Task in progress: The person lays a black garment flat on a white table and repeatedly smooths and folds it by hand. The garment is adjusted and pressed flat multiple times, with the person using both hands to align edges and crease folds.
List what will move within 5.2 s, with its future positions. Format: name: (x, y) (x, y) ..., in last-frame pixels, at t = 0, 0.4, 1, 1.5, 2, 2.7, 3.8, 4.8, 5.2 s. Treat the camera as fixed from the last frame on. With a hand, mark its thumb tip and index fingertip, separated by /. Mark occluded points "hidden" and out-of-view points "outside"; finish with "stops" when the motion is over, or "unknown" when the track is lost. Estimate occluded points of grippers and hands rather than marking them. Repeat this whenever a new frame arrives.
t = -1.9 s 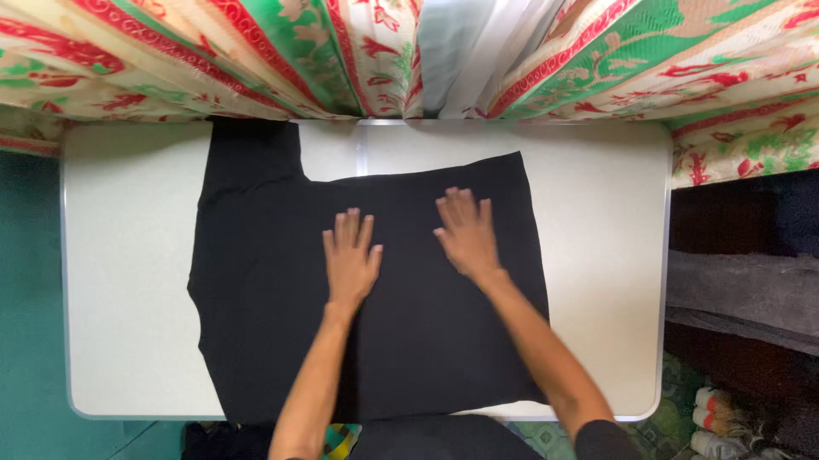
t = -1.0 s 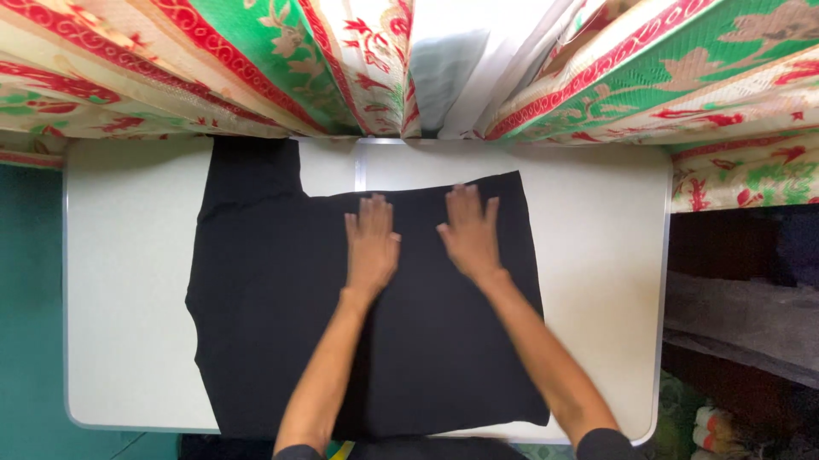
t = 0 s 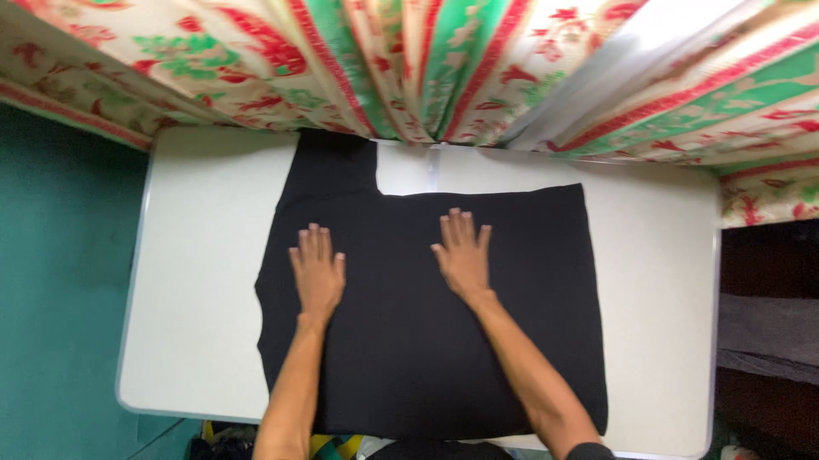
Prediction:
left hand: (340, 256)/(325, 230) (360, 249)/(351, 219) (329, 253)/(324, 222) (286, 259)/(279, 229) (287, 264)/(277, 231) (307, 314)/(304, 286) (388, 382)/(380, 352) (325, 392)/(300, 372) (482, 403)/(475, 370)
right hand: (435, 245)/(445, 216) (364, 242)/(363, 216) (343, 247)/(344, 217) (326, 253)/(324, 223) (305, 274)/(298, 244) (344, 311)/(338, 282) (385, 380)/(390, 347) (555, 386)/(571, 359) (482, 389)/(487, 358)

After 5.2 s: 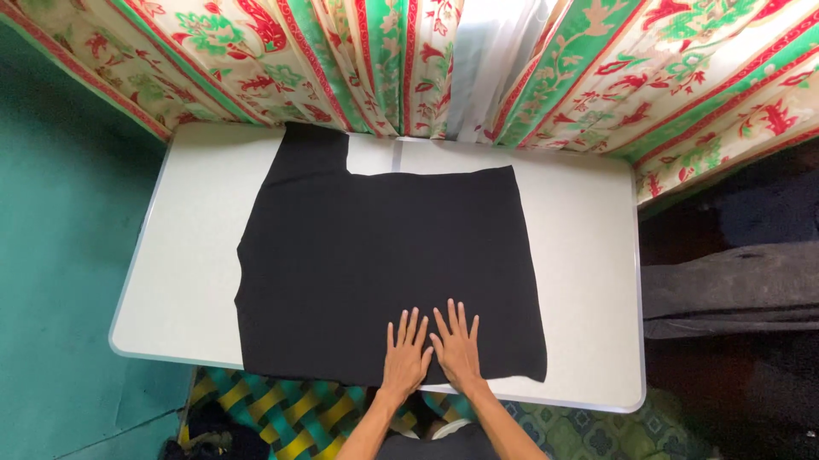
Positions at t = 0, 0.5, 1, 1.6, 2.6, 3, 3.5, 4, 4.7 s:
left hand: (431, 348)/(424, 317) (352, 322)/(330, 302) (359, 336)/(347, 309) (399, 335)/(390, 305) (433, 329)/(430, 300) (361, 302)/(348, 278) (353, 276)/(337, 253) (399, 251)/(394, 224) (377, 203)/(369, 180)
right hand: (431, 335)/(436, 308) (462, 325)/(476, 296) (504, 333)/(520, 309) (489, 331)/(501, 306) (434, 317)/(436, 292) (499, 302)/(516, 279) (510, 272)/(525, 251) (465, 249)/(475, 225) (492, 199)/(506, 178)

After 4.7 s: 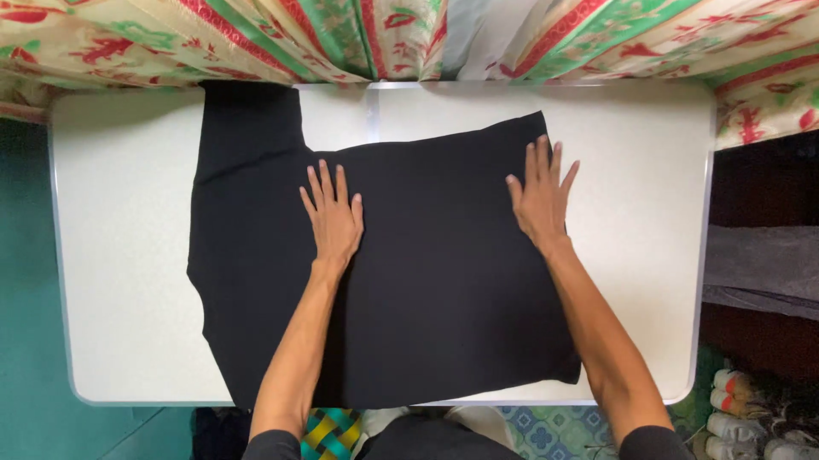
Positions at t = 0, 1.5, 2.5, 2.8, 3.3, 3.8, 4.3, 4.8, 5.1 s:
left hand: (359, 196)/(343, 166) (220, 227)/(200, 197) (273, 321)/(263, 291) (250, 337)/(231, 312) (232, 365)/(206, 347) (268, 383)/(241, 364) (249, 372)/(234, 349) (260, 376)/(237, 350) (319, 362)/(302, 332)
right hand: (509, 177)/(528, 145) (292, 219)/(293, 180) (332, 302)/(327, 270) (350, 307)/(360, 274) (435, 325)/(450, 297) (391, 357)/(387, 329) (265, 381)/(249, 357) (423, 362)/(424, 334) (393, 349)/(398, 321)

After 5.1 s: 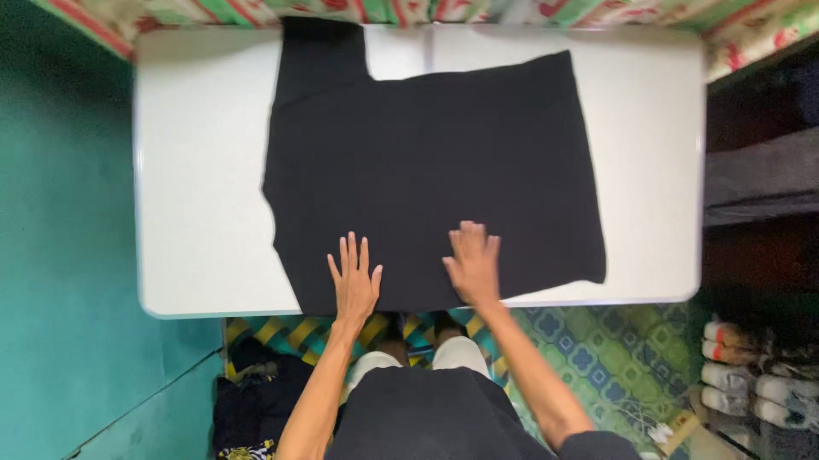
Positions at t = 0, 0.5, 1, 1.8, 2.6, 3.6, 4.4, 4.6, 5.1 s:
left hand: (380, 267)/(366, 239) (346, 266)/(319, 248) (399, 267)/(380, 245) (347, 234)/(329, 212) (310, 179)/(290, 160) (414, 163)/(411, 135) (450, 234)/(447, 204) (358, 249)/(341, 228) (440, 276)/(429, 249)
right hand: (446, 259)/(452, 229) (580, 262)/(604, 241) (553, 244)/(563, 217) (560, 193)/(569, 169) (568, 126)/(583, 106) (448, 157)/(447, 127) (481, 222)/(480, 195) (578, 214)/(589, 190) (487, 267)/(482, 239)

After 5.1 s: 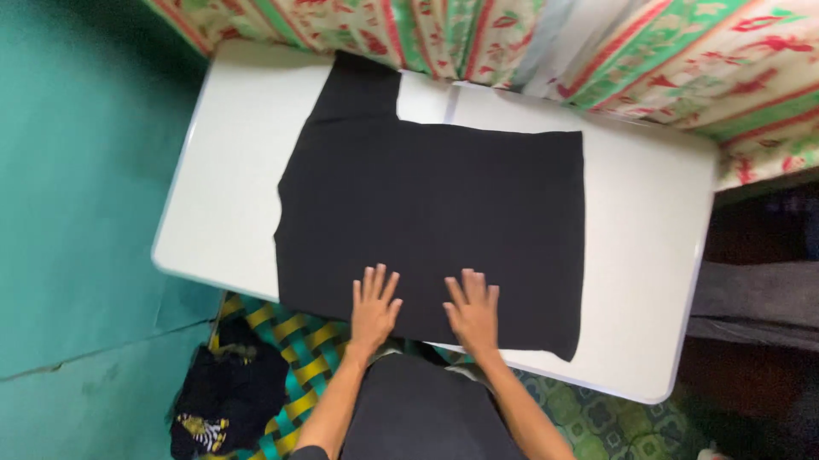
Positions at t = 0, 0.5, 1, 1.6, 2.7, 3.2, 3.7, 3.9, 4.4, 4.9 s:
black T-shirt: (426, 230) (426, 230) (427, 224) (423, 226) (422, 214) (425, 211) (427, 213) (432, 213) (422, 212) (421, 206)
left hand: (400, 301)/(397, 273) (267, 299)/(261, 292) (289, 310)/(267, 298) (293, 327)/(269, 299) (289, 281)/(288, 278) (325, 318)/(320, 308) (312, 241)/(312, 233) (320, 259)/(305, 229) (285, 276)/(278, 269) (277, 286)/(272, 282)
right hand: (447, 305)/(449, 278) (566, 336)/(579, 319) (549, 358)/(554, 346) (561, 362)/(562, 348) (568, 309)/(567, 303) (564, 311)/(569, 305) (569, 305)/(572, 299) (565, 308)/(573, 298) (391, 270)/(394, 252) (372, 233)/(375, 218)

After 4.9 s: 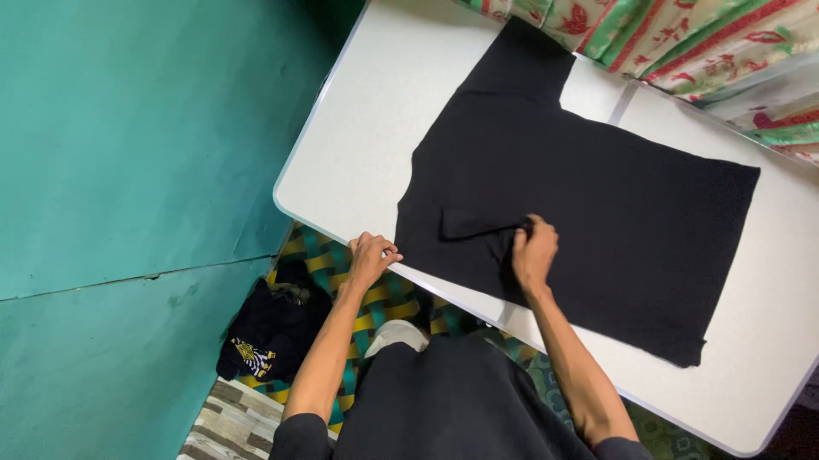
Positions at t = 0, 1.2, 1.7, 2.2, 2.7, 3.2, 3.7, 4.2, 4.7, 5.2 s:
black T-shirt: (566, 215) (564, 206) (558, 200) (560, 206) (558, 199) (561, 201) (562, 201) (581, 202) (578, 203) (566, 199)
left hand: (401, 259)/(396, 254) (399, 249)/(394, 250) (396, 252)/(391, 251) (394, 256)/(390, 249) (394, 246)/(390, 245) (394, 245)/(388, 246) (401, 239)/(393, 242) (484, 165)/(482, 147) (492, 152)/(489, 144) (400, 249)/(398, 239)
right hand: (520, 232)/(527, 217) (469, 169)/(483, 166) (497, 196)/(504, 191) (482, 176)/(494, 166) (475, 151)/(485, 150) (476, 151)/(487, 148) (535, 189)/(543, 187) (553, 198)/(555, 190) (548, 200)/(551, 196) (478, 163)/(483, 147)

